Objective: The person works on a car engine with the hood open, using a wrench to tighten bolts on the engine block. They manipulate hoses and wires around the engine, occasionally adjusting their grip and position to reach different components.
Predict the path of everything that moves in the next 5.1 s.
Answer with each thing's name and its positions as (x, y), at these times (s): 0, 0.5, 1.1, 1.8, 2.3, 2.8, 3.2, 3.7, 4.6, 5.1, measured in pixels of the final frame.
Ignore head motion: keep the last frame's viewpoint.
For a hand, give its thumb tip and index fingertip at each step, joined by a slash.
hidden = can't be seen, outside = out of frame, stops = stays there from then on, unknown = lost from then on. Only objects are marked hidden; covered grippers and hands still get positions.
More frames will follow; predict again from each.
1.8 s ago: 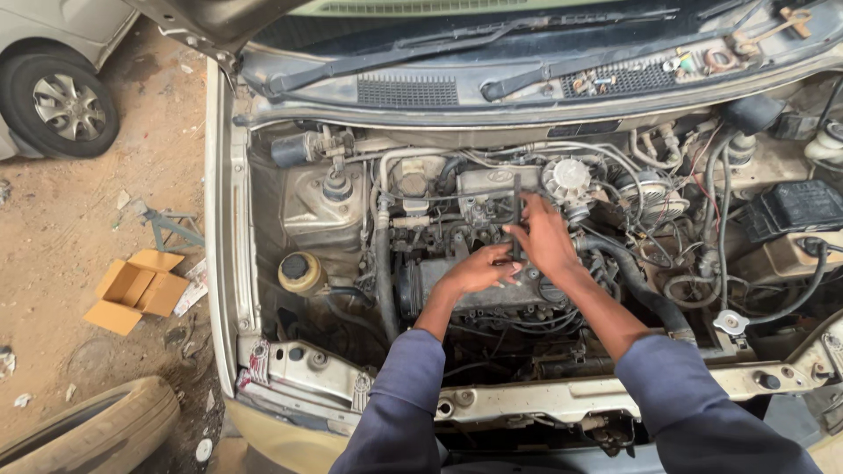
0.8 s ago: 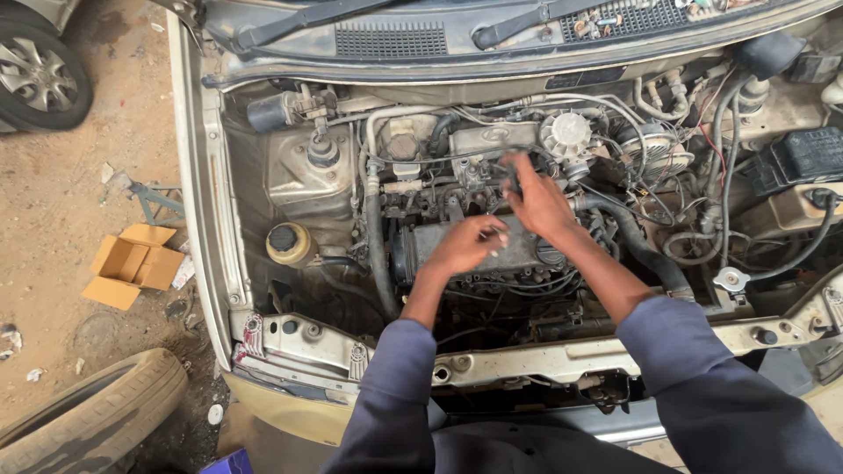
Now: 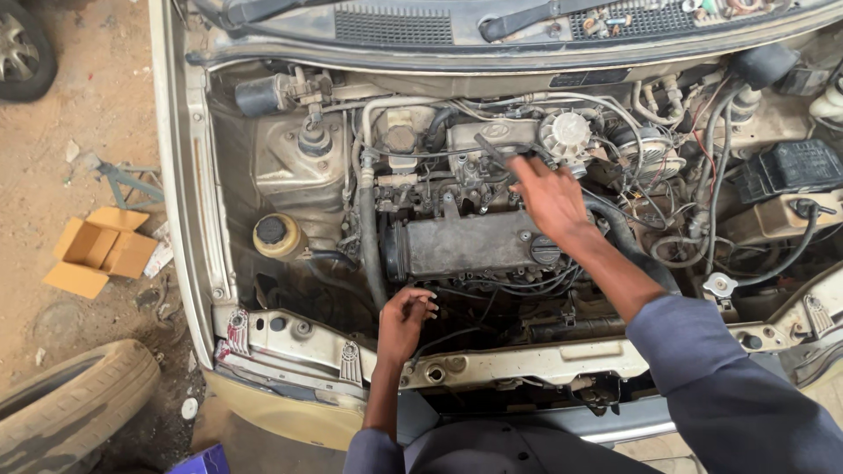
dark metal T-handle socket wrench: (511, 169) (528, 179) (526, 171) (519, 164) (518, 157) (513, 160) stops
left hand: (423, 298)/(431, 296) (431, 273)/(437, 271) (448, 325)/(449, 320) (444, 306)/(442, 307) (442, 304)/(439, 305) stops
right hand: (515, 185)/(516, 172) (525, 186)/(520, 176) (527, 178)/(532, 169) (526, 172)/(528, 162) (509, 169)/(518, 160) (521, 170)/(523, 155) (504, 173)/(514, 167) (512, 170)/(519, 163) (508, 168)/(510, 161) (515, 171)/(514, 153)

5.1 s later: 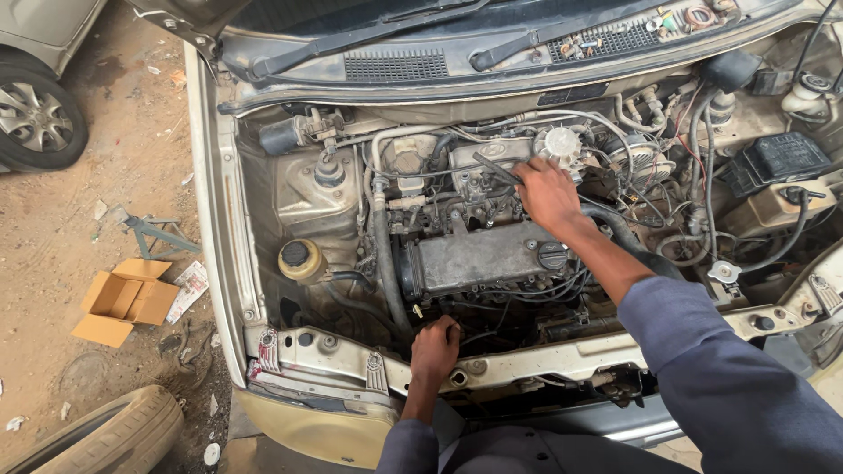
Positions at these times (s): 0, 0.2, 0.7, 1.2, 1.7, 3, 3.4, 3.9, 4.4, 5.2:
dark metal T-handle socket wrench: (510, 178) (513, 182) (510, 177) (514, 178) (512, 178) (519, 183) (507, 180) (509, 181) (509, 179) (520, 199)
right hand: (516, 185)/(513, 170) (519, 191)/(517, 179) (514, 188)/(514, 172) (520, 187)/(512, 173) (515, 186)/(518, 175) (516, 186)/(515, 181) (521, 190)/(512, 165) (515, 189)/(513, 181) (515, 194)/(516, 174) (513, 205)/(512, 196)

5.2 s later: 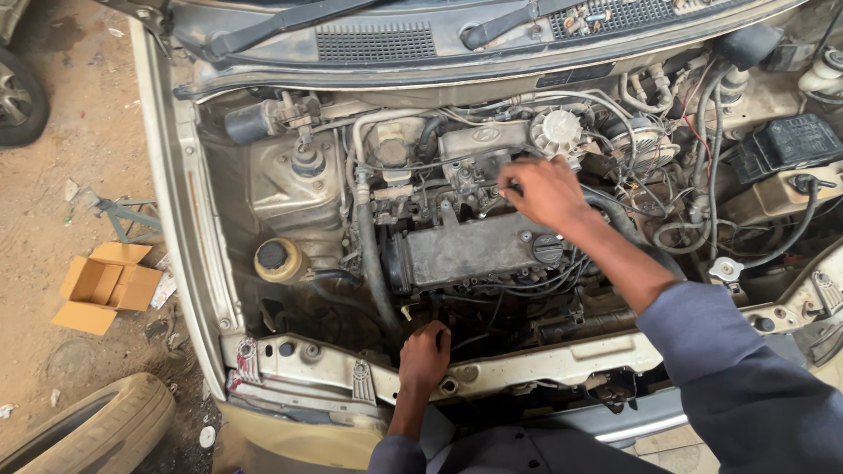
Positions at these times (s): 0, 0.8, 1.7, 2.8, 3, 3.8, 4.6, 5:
left hand: (447, 332)/(444, 331) (448, 346)/(445, 347) (449, 348)/(448, 350) (451, 346)/(448, 348) stops
right hand: (506, 193)/(505, 183) (525, 204)/(520, 191) (518, 211)/(522, 197) (511, 210)/(518, 195) (518, 202)/(522, 177) (519, 207)/(520, 188) (520, 204)/(521, 183) (524, 198)/(519, 185)

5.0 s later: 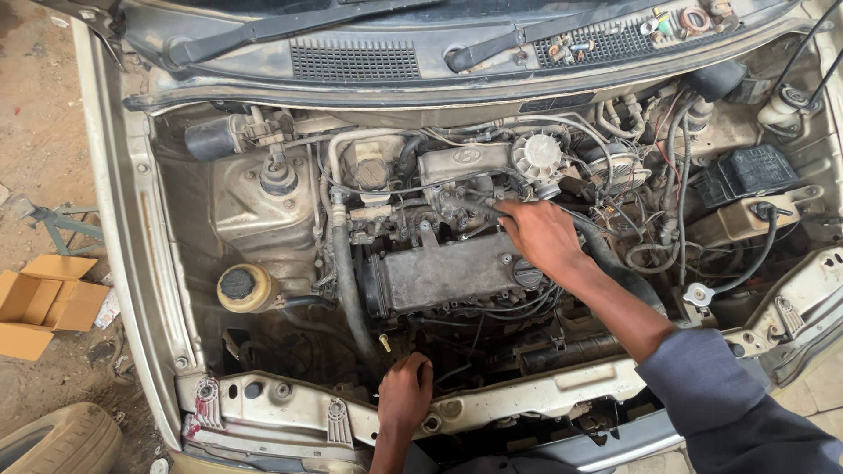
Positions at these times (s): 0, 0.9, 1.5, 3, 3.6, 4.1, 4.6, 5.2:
right hand: (504, 220)/(499, 206) (507, 217)/(498, 203) (494, 219)/(495, 194) (510, 214)/(493, 203) (497, 213)/(511, 182) (509, 216)/(499, 202) (498, 220)/(500, 198) (505, 219)/(489, 210)

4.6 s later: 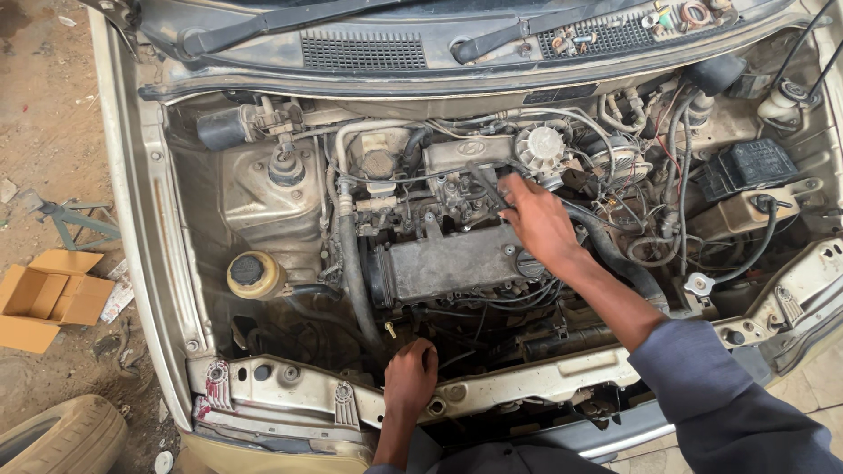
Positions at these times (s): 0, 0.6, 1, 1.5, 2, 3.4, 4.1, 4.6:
right hand: (502, 212)/(504, 190) (509, 212)/(492, 203) (500, 210)/(512, 202) (492, 216)/(490, 197) (499, 214)/(499, 197) (499, 221)/(491, 195) (500, 212)/(492, 204) (503, 207)/(515, 198)

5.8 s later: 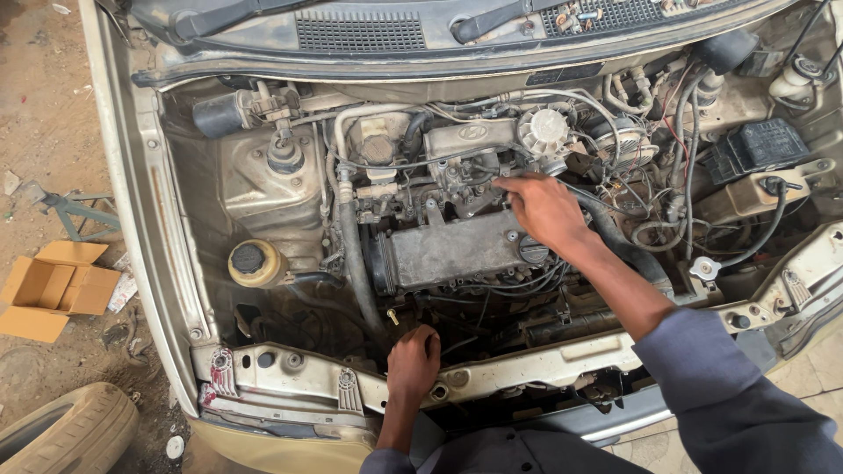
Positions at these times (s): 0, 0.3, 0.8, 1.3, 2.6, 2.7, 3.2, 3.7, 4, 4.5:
right hand: (515, 196)/(496, 182) (507, 206)/(500, 187) (515, 196)/(507, 180) (505, 199)/(501, 175) (520, 214)/(497, 192) (513, 212)/(495, 192) (511, 207)/(494, 192) (504, 203)/(505, 185) (504, 203)/(502, 187) (502, 191)/(506, 186)

